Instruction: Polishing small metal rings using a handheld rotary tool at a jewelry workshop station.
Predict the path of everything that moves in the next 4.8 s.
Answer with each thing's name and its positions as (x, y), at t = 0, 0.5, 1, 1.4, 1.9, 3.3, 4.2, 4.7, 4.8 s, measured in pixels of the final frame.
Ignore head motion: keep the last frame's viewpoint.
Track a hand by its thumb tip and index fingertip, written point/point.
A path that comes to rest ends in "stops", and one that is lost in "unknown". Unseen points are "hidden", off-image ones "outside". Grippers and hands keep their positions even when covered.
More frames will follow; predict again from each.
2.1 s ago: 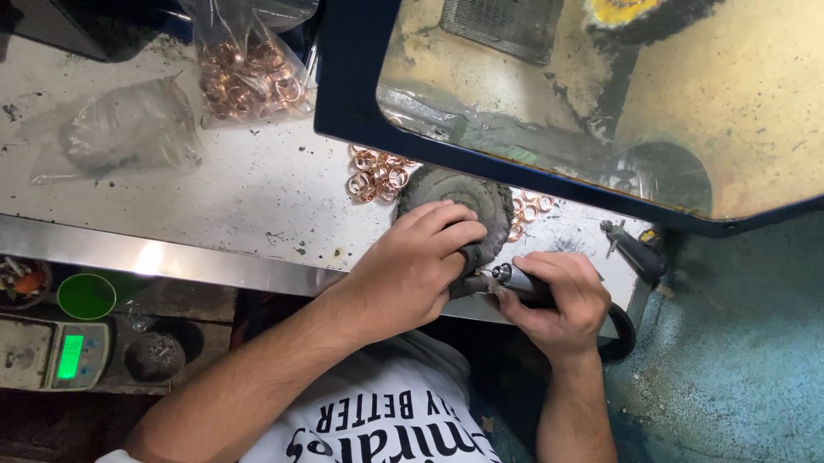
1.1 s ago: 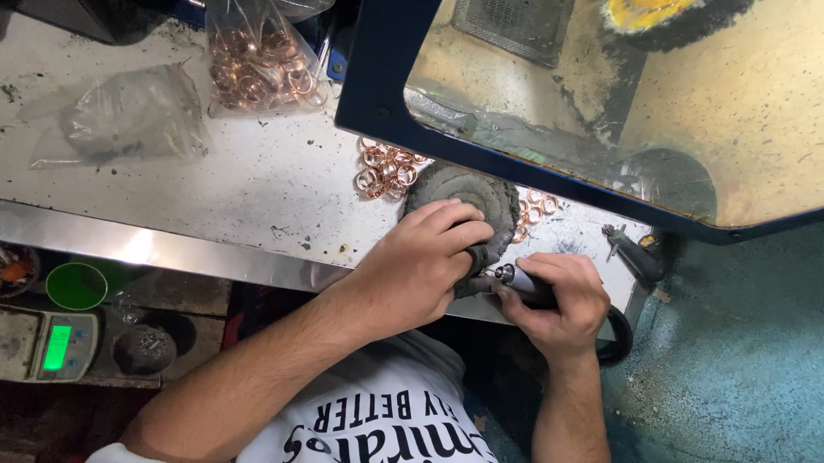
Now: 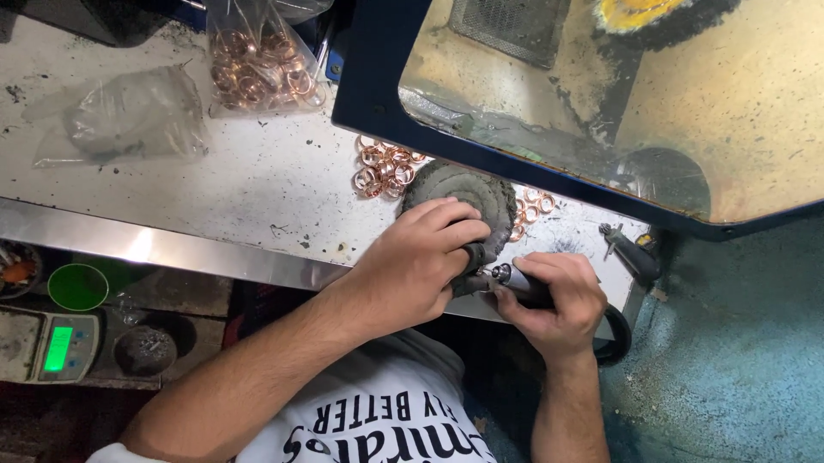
handheld rotary tool: (524, 282) (525, 283) (525, 282) (523, 282) (524, 284) (527, 287) (582, 287) stops
left hand: (442, 271)/(462, 260) (441, 271)/(461, 263) (441, 269)/(461, 261) (442, 271)/(460, 261) (443, 272)/(458, 263) (445, 275)/(458, 265) (455, 276)/(456, 265) (365, 202)/(362, 180) (353, 199)/(347, 172)
right hand: (491, 282)/(517, 261) (495, 280)/(518, 261) (492, 282)/(519, 262) (491, 282)/(518, 262) (496, 281)/(518, 263) (495, 281)/(521, 267) (552, 278)/(587, 271) (556, 276)/(588, 272) (558, 275)/(587, 271)

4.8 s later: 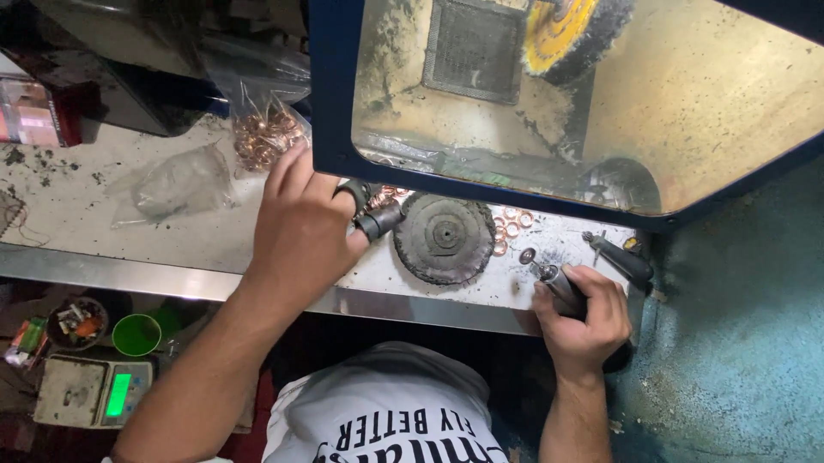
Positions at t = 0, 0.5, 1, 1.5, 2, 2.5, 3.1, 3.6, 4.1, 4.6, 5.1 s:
handheld rotary tool: (563, 289) (572, 278) (557, 226) (505, 265) (513, 264) (530, 269) (524, 268) (530, 227) (543, 241) (523, 295) (512, 289)
copper ring: hidden hidden hidden (477, 268) (472, 279) (470, 283) (463, 283) (462, 279) (462, 278) (465, 279) (469, 280)
left hand: (349, 230)/(342, 208) (349, 227)/(339, 207) (397, 286)/(394, 281) (404, 286)/(397, 283) (441, 288)/(443, 275) (438, 291)/(446, 276) (439, 284)/(445, 274) (442, 288)/(447, 273) (447, 284)/(448, 272) (434, 283)/(444, 275) (432, 283)/(444, 275)
right hand: (537, 279)/(566, 273) (548, 265)/(575, 262) (539, 225)/(558, 207) (477, 276)/(484, 237) (477, 280)/(506, 236) (477, 283)/(520, 245) (468, 286)/(518, 239) (517, 224)/(547, 217) (516, 241)/(549, 221) (487, 290)/(517, 278) (484, 284)/(505, 270)

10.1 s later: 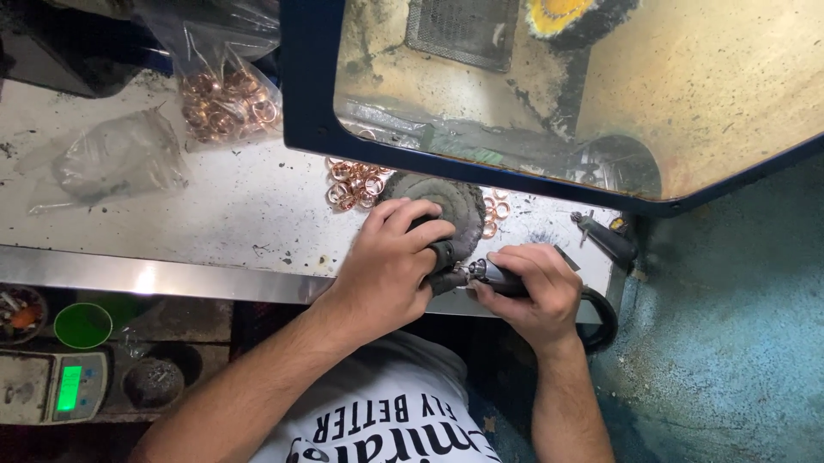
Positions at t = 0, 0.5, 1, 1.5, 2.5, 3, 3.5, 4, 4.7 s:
handheld rotary tool: (500, 277) (500, 277) (561, 271) (558, 270) (581, 240) (552, 202) (561, 234) (502, 245) (522, 250)
copper ring: (458, 268) (459, 268) (454, 268) (461, 270) (316, 172) stops
copper ring: hidden hidden hidden hidden hidden hidden (529, 228) (451, 262) (460, 269)
left hand: (419, 273)/(433, 263) (420, 274)/(432, 264) (423, 273)/(429, 262) (425, 270)/(421, 260) (370, 259)/(364, 215) (393, 278)/(396, 274) (321, 251)/(310, 193) (411, 297)/(404, 282) (425, 283)/(429, 266)
right hand: (473, 272)/(491, 256) (473, 273)/(492, 255) (532, 256)/(567, 256) (526, 258)/(561, 253) (551, 229)/(592, 217) (521, 187)/(540, 163) (531, 236)/(556, 203) (458, 264)/(491, 202) (463, 270)/(511, 211)

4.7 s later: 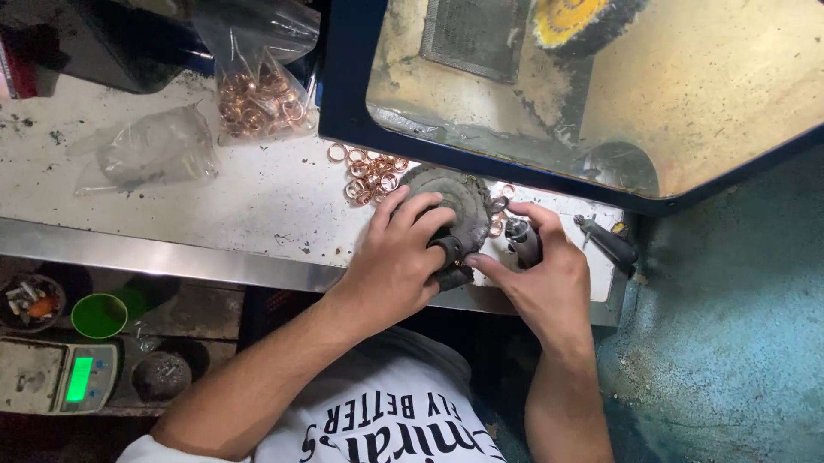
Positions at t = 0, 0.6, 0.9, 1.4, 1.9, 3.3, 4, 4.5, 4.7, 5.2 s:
handheld rotary tool: (524, 243) (525, 245) (530, 236) (525, 210) (535, 217) (519, 273) (507, 269) stops
right hand: (467, 262)/(514, 207) (466, 267)/(524, 217) (508, 226)/(540, 216) (513, 206)/(540, 198) (512, 216)/(549, 202) (481, 270)/(510, 255) (478, 266)/(498, 250) stops

